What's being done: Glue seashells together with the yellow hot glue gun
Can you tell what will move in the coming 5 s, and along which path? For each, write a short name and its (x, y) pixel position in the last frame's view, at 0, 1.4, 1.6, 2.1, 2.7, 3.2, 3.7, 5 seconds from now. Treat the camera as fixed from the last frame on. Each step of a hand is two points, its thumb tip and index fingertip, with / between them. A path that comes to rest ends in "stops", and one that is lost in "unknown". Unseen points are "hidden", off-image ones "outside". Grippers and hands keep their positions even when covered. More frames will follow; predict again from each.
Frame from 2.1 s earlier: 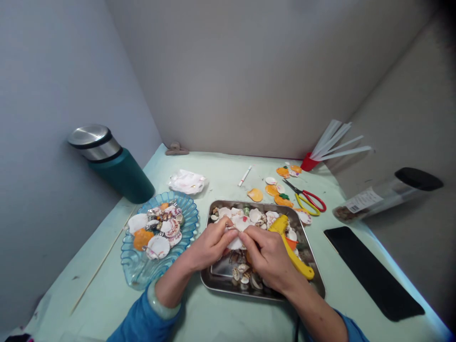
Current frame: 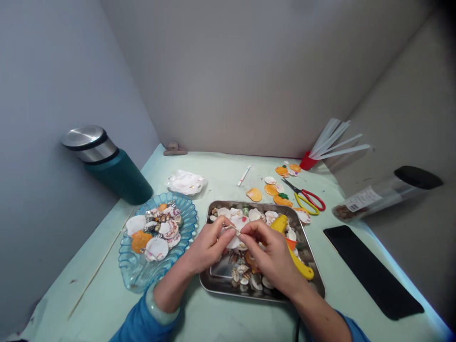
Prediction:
white seashell piece: (234, 237) (235, 234) (234, 232) (234, 234) (234, 226) stops
left hand: (234, 232)/(233, 236) (236, 230)/(235, 232) (237, 233)/(237, 234) (239, 235)/(241, 240) (233, 228)/(240, 228) (236, 233)/(242, 227) (234, 233)/(241, 233) (234, 229)/(238, 231)
right hand: (243, 236)/(244, 237) (245, 235)/(244, 232) (246, 233)/(243, 233) (246, 236)/(241, 234) (246, 235)/(243, 226) (248, 235)/(245, 234) stops

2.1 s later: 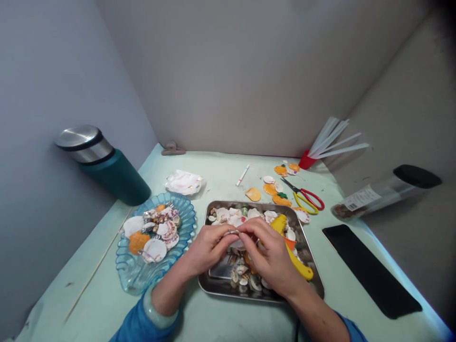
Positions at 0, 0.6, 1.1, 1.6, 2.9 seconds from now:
left hand: (237, 236)/(240, 241) (232, 229)/(239, 228) (234, 234)/(240, 228) (232, 234)/(239, 233) (233, 230)/(237, 231)

